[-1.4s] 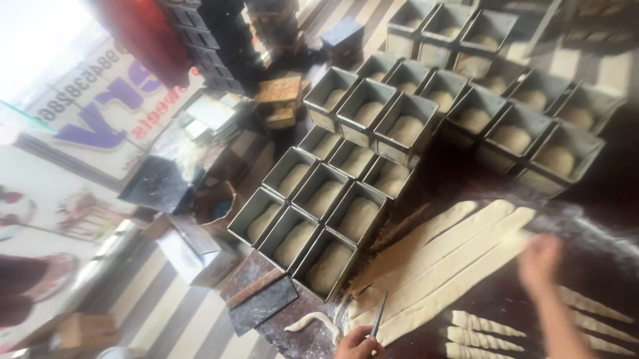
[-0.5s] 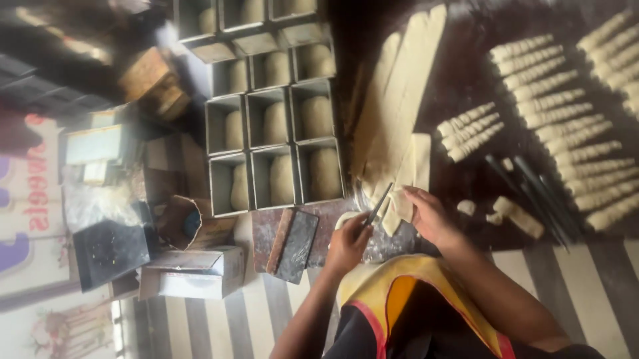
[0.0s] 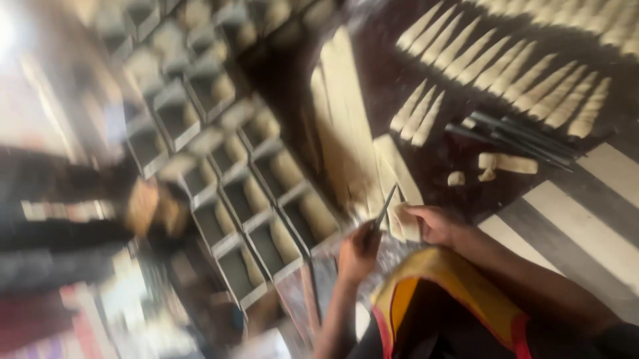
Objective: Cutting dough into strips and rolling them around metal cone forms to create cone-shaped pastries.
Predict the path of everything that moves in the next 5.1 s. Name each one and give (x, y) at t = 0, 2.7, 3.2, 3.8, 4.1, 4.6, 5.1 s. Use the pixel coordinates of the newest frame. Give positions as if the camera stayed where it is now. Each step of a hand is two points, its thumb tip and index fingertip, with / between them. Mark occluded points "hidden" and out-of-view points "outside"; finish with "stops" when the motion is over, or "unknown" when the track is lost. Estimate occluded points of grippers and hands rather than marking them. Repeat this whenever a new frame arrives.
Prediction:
metal cone form: (383, 210) (415, 201) (415, 208) (395, 209) (400, 205) (408, 207) (411, 201)
long dough strip: (399, 197) (394, 183) (392, 176) (389, 180) (389, 189) (382, 186) (383, 180)
right hand: (406, 205)/(396, 208) (422, 198)/(412, 192) (417, 209)/(407, 204) (401, 215)/(393, 209) (400, 213)/(393, 205) (406, 214)/(398, 205) (407, 212)/(399, 201)

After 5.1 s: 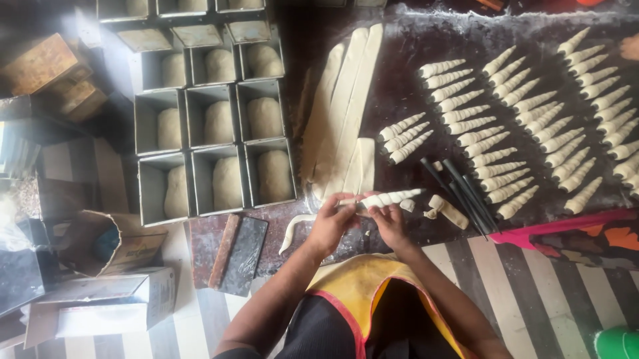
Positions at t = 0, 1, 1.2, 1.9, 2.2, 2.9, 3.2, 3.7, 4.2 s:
metal cone form: (381, 200) (385, 188) (372, 185) (351, 177) (353, 179) (359, 176) (361, 197) (330, 175) (370, 174)
long dough strip: (364, 172) (364, 169) (364, 172) (371, 177) (376, 174) (360, 185) (365, 180) (370, 201) (374, 191)
left hand: (349, 204)/(351, 202) (353, 203)/(352, 199) (351, 205)/(349, 201) (348, 199)/(345, 193) (348, 200)/(347, 193) (345, 202)/(341, 199) (373, 219)/(359, 194) (345, 194)/(340, 192) (412, 187)/(403, 167)
right hand: (372, 209)/(368, 197) (368, 204)/(366, 191) (362, 204)/(360, 190) (356, 200)/(353, 190) (362, 199)/(358, 186) (357, 206)/(353, 194) (359, 219)/(356, 205) (359, 223)/(353, 215) (396, 194)/(392, 187)

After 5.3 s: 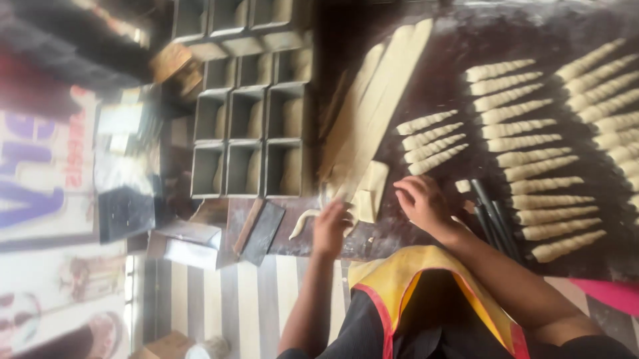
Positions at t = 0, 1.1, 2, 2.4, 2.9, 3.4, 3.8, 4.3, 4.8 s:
metal cone form: hidden (293, 213) (294, 229) (306, 224) (328, 237) (330, 236) (330, 236) (334, 237) (337, 231)
long dough strip: (369, 191) (319, 215) (315, 219) (310, 217) (320, 210) stops
left hand: (348, 211)/(355, 206) (270, 227)/(279, 217) (279, 231)/(290, 222) (280, 231)/(294, 232) (294, 250)/(304, 256) (302, 243)/(307, 241) (294, 234)/(297, 233) stops
right hand: (394, 203)/(390, 194) (338, 214)/(329, 209) (328, 205)/(327, 203) (335, 214)/(327, 207) (357, 226)/(349, 216) (351, 228)/(345, 220) (336, 239)/(335, 223) (329, 240)/(330, 226) (328, 239)/(330, 224)

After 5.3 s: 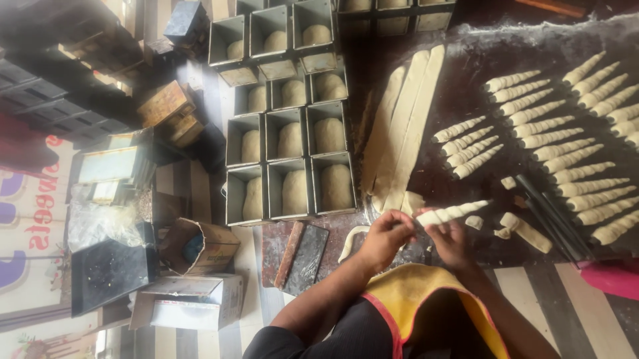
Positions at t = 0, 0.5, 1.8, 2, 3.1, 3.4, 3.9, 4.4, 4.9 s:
metal cone form: (447, 213) (446, 215) (435, 209) (436, 206) (416, 182) (444, 182) (464, 157) (456, 123) (454, 120)
long dough strip: (411, 204) (408, 220) (403, 221) (402, 222) (397, 225) (423, 229) stops
left hand: (408, 224)/(408, 225) (406, 221)/(406, 220) (402, 216)/(405, 217) (405, 220)/(404, 215) (420, 201)/(416, 186) (452, 194)/(443, 179) (473, 166)/(462, 154) (460, 125)/(455, 121) (458, 193)/(458, 196)
right hand: (431, 229)/(428, 216) (427, 224)/(425, 209) (416, 220)/(411, 203) (414, 221)/(412, 204) (411, 225)/(408, 221) (435, 209)/(432, 196) (467, 189)/(462, 181) (530, 184)/(531, 169) (543, 166)/(544, 149)

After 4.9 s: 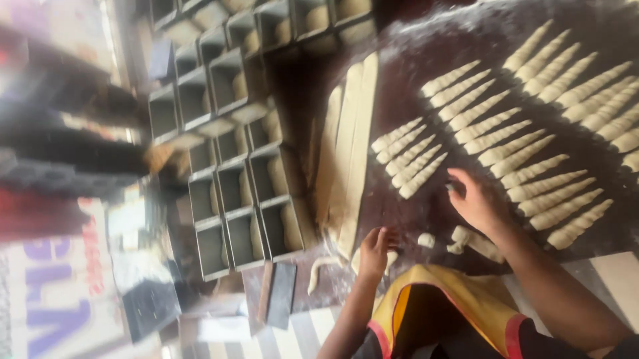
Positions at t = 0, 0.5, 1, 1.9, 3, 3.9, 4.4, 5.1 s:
metal cone form: hidden (313, 243) (308, 268) (185, 242) (341, 267) (340, 260) (345, 268) (343, 278)
long dough strip: (371, 261) (371, 261) (359, 252) (298, 260) (350, 284) (355, 278) (357, 284) (362, 276)
left hand: (381, 227)/(386, 227) (316, 252)/(312, 235) (309, 280)/(315, 270) (229, 246)/(227, 243) (340, 284)/(337, 277) (322, 277)/(327, 263) (324, 284)/(329, 272) (327, 292)/(341, 281)
right hand: (451, 191)/(449, 173) (366, 247)/(362, 239) (366, 235)/(371, 227) (361, 285)/(362, 282) (342, 281)/(347, 247) (362, 255)/(359, 245) (358, 252)/(357, 241) (375, 251)/(368, 240)

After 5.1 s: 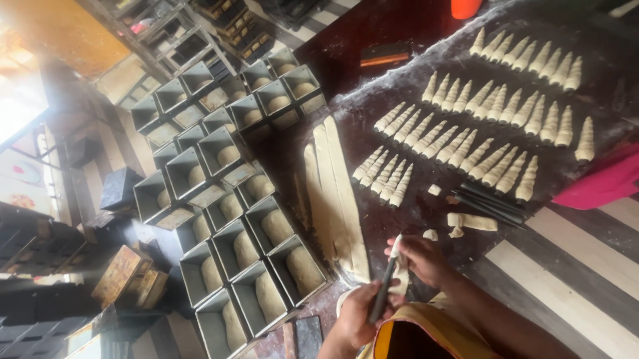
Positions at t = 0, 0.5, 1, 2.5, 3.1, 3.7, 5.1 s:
metal cone form: (386, 278) (393, 260) (395, 259) (409, 254) (410, 252) (410, 253) (396, 237)
long dough strip: (400, 276) (404, 279) (409, 289) (401, 287) (401, 280) (406, 255) (393, 241)
left hand: (380, 287)/(388, 277) (383, 279)/(384, 264) (378, 279)/(386, 273) (373, 270)/(378, 270) (379, 273)/(380, 270) (374, 271)/(376, 268) (376, 272)/(368, 267)
right hand: (405, 243)/(394, 240) (404, 250)/(391, 248) (405, 252)/(395, 252) (405, 264)/(397, 253) (400, 266)/(392, 255) (397, 269)/(390, 257) (384, 264)/(382, 260)

